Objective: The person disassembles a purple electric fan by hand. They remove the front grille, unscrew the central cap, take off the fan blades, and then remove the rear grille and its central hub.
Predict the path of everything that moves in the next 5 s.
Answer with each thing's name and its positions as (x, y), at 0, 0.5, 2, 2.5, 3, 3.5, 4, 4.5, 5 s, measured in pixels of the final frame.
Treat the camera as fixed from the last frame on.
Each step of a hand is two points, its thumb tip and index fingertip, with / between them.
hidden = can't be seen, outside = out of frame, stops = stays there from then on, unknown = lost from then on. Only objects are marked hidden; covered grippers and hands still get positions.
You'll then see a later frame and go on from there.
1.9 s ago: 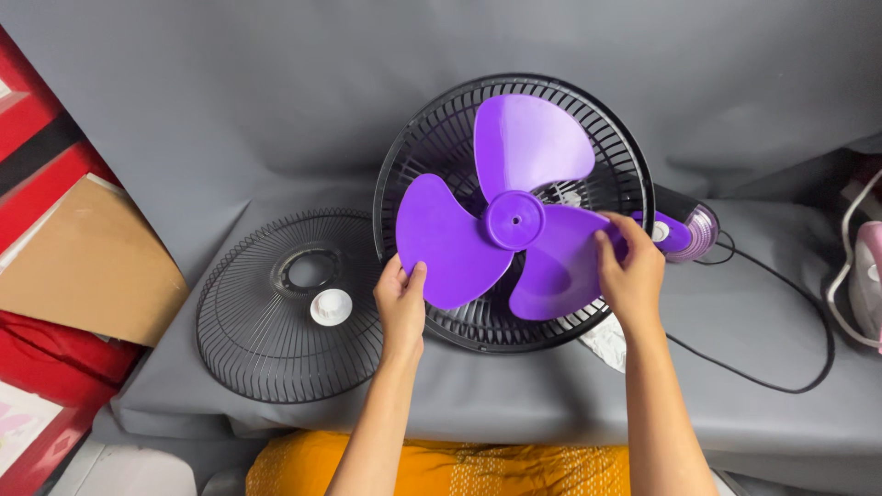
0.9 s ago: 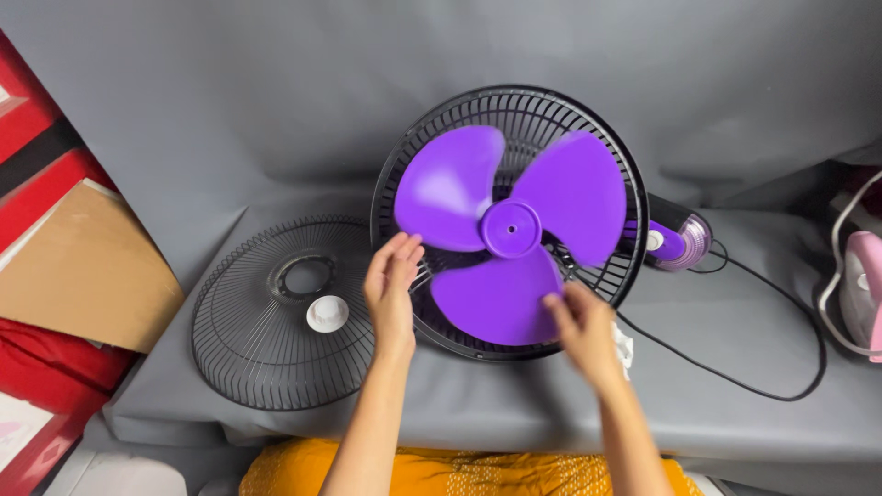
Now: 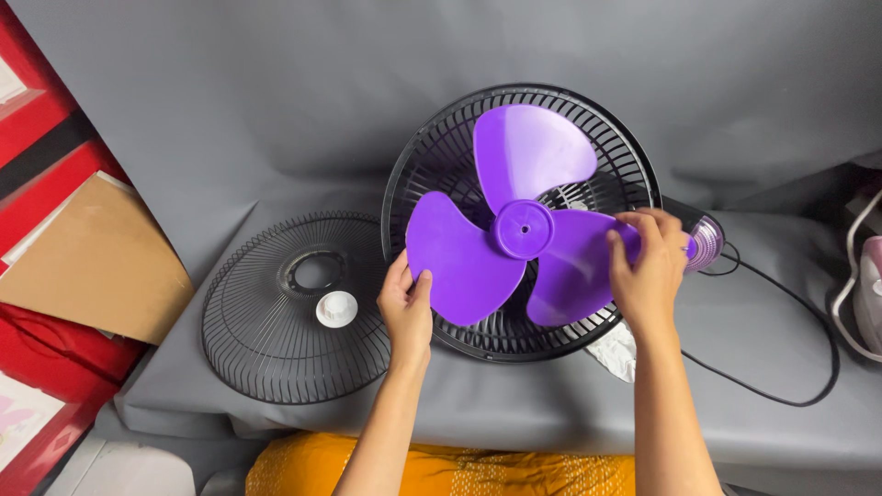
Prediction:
purple three-blade fan propeller: (524, 229) (522, 224) (521, 237) (527, 231) (529, 243) (469, 257) (257, 241) (278, 248) (275, 255)
left hand: (429, 270)/(413, 243) (446, 284)/(448, 279) (420, 245)/(419, 226) (443, 274)/(428, 253) (427, 251)/(418, 227) (370, 292)/(362, 272) (212, 341)/(195, 327) (250, 331)/(241, 319) (263, 331)/(253, 323)
right hand: (615, 237)/(624, 223) (524, 315)/(524, 307) (574, 286)/(577, 282) (603, 254)/(625, 240) (625, 282)/(629, 275) (579, 296)/(602, 268) (357, 280)/(375, 232) (341, 250)/(364, 226) (365, 287)/(375, 254)

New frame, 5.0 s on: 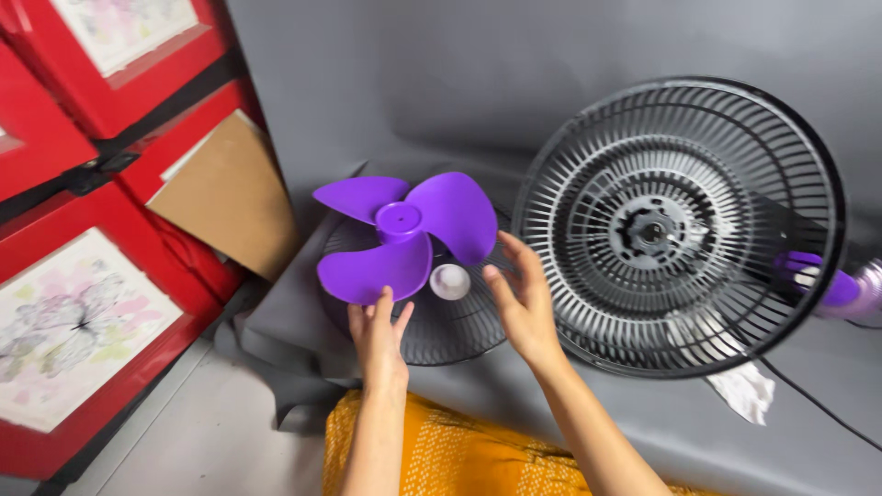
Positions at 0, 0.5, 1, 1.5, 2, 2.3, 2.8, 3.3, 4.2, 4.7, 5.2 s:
left hand: (387, 290)/(376, 280) (554, 303)/(530, 268) (553, 243)/(522, 203) (527, 212)/(528, 185) (527, 214)/(527, 186) (527, 216)/(525, 187) (526, 217)/(523, 189) (526, 219)/(522, 190) (527, 221)/(521, 193) stops
right hand: (494, 269)/(507, 238) (646, 267)/(694, 226) (641, 259)/(685, 211) (632, 251)/(678, 210) (627, 248)/(683, 214) (622, 244)/(696, 220) (635, 245)/(683, 219) (652, 267)/(660, 214) (654, 269)/(671, 214) (639, 261)/(677, 215) (625, 255)/(683, 217)

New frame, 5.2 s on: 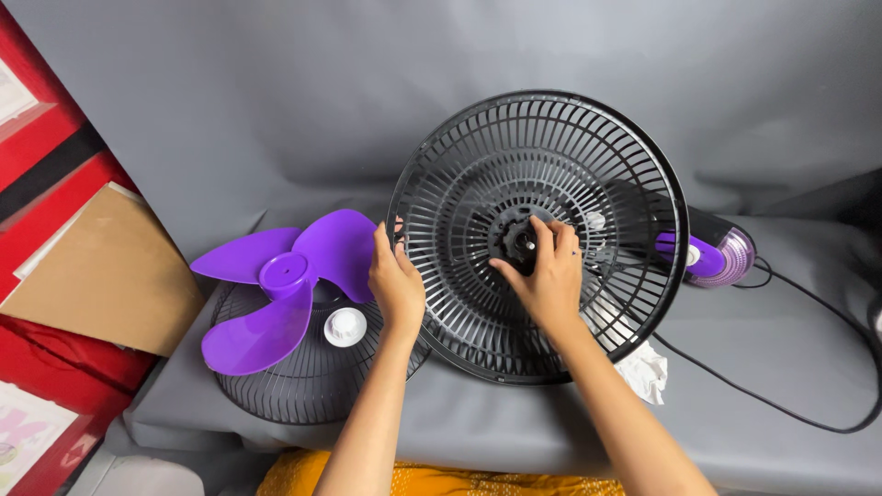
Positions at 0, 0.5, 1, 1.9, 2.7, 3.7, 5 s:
left hand: (398, 246)/(385, 223) (399, 247)/(387, 222) (398, 248)/(384, 222) (399, 249)/(388, 224) (399, 250)/(385, 226) (430, 310)/(391, 284) (440, 308)/(389, 283)
right hand: (495, 261)/(533, 216) (524, 272)/(508, 224) (507, 265)/(511, 221) (517, 274)/(529, 216) (501, 271)/(530, 218) (509, 274)/(535, 214) (513, 275)/(520, 218)

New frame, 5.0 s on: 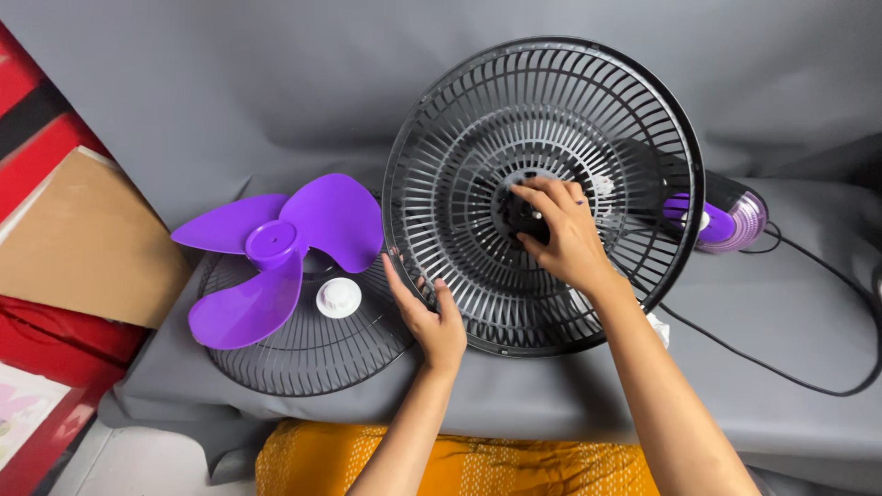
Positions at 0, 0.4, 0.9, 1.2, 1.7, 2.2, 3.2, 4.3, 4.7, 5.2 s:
black plastic locking nut: (528, 212) (526, 209) (526, 211) (528, 211) (528, 210) (529, 210) (530, 209) (535, 213) (530, 216) (340, 251)
left hand: (438, 282)/(384, 255) (436, 281)/(384, 255) (433, 282)/(382, 255) (434, 283)/(383, 255) (434, 282)/(382, 255) (433, 283)/(384, 256) (435, 281)/(385, 254) (434, 284)/(384, 257) (434, 283)/(384, 256) (456, 281)/(426, 266)
right hand: (516, 245)/(525, 184) (514, 241)/(529, 178) (514, 242)/(538, 175) (516, 243)/(548, 159) (511, 236)/(568, 160) (507, 236)/(553, 157) (504, 228)/(563, 160) (511, 229)/(565, 166) (511, 234)/(539, 179) (343, 281)/(323, 222)

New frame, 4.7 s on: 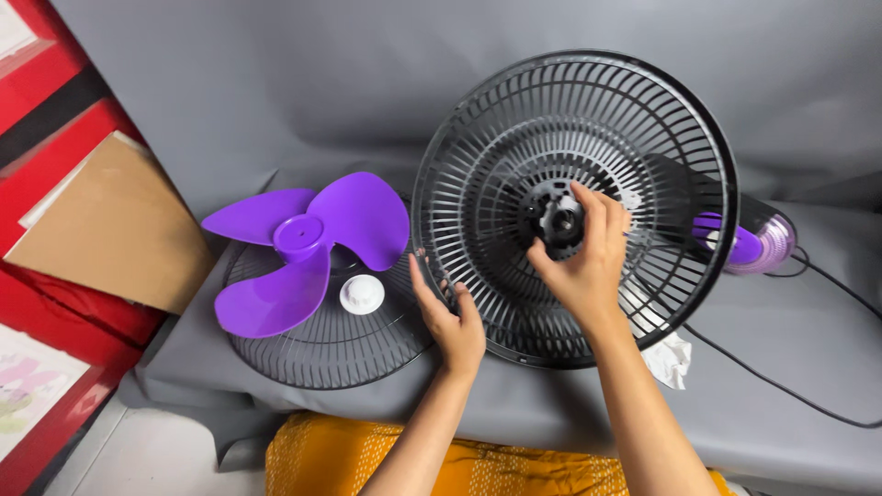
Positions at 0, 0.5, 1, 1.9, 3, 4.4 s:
black plastic rear fan grille: (569, 211) (576, 212) (586, 206) (570, 218) (579, 213) (627, 173)
black plastic locking nut: (561, 225) (366, 248) (360, 239) (360, 256) stops
black and purple fan motor body: (737, 233) (737, 233) (737, 233) (737, 233) (718, 226) (749, 281)
left hand: (458, 286)/(411, 256) (478, 286)/(448, 268) (489, 286)/(468, 277) (459, 288)/(412, 257) (470, 261)/(503, 248) (408, 314)/(394, 262)
right hand: (541, 242)/(575, 188) (372, 278)/(359, 218) (367, 261)/(351, 202) (677, 286)/(697, 274) (717, 291)/(712, 273) (773, 320)/(792, 298)

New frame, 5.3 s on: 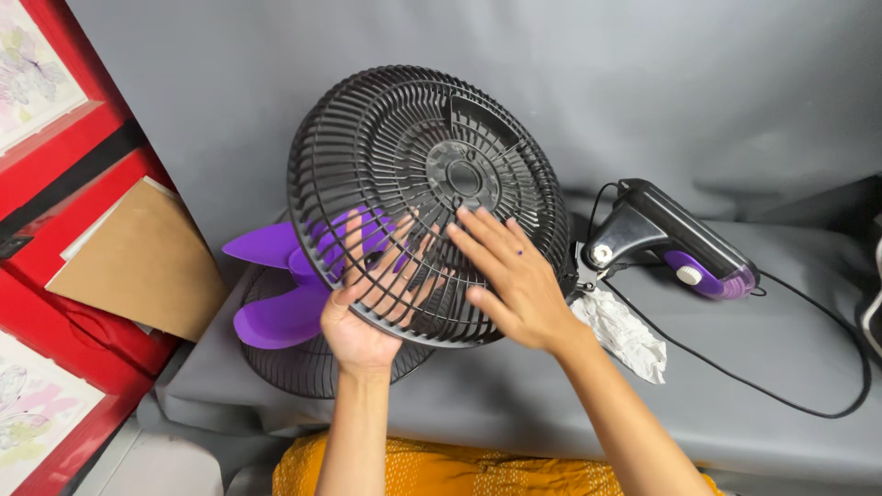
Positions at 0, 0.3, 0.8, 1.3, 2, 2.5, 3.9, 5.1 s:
black plastic rear fan grille: (436, 200) (420, 193) (370, 176) (577, 135) (634, 177) (621, 182) (537, 215) (550, 202)
black and purple fan motor body: (659, 240) (659, 240) (659, 240) (659, 240) (617, 244) (609, 240) (661, 234) (663, 233)
left hand: (350, 290)/(356, 213) (335, 304)/(337, 227) (340, 266)/(353, 190) (437, 282)/(424, 249) (476, 274)/(458, 258) (485, 267)/(463, 222) (490, 213)/(505, 203) (543, 205)/(543, 200)
right hand: (468, 292)/(458, 224) (447, 244)/(457, 180) (442, 295)/(453, 236) (661, 252)/(681, 211) (726, 294)/(699, 262) (715, 293)/(685, 260) (660, 266)/(627, 254) (654, 255)/(630, 241)

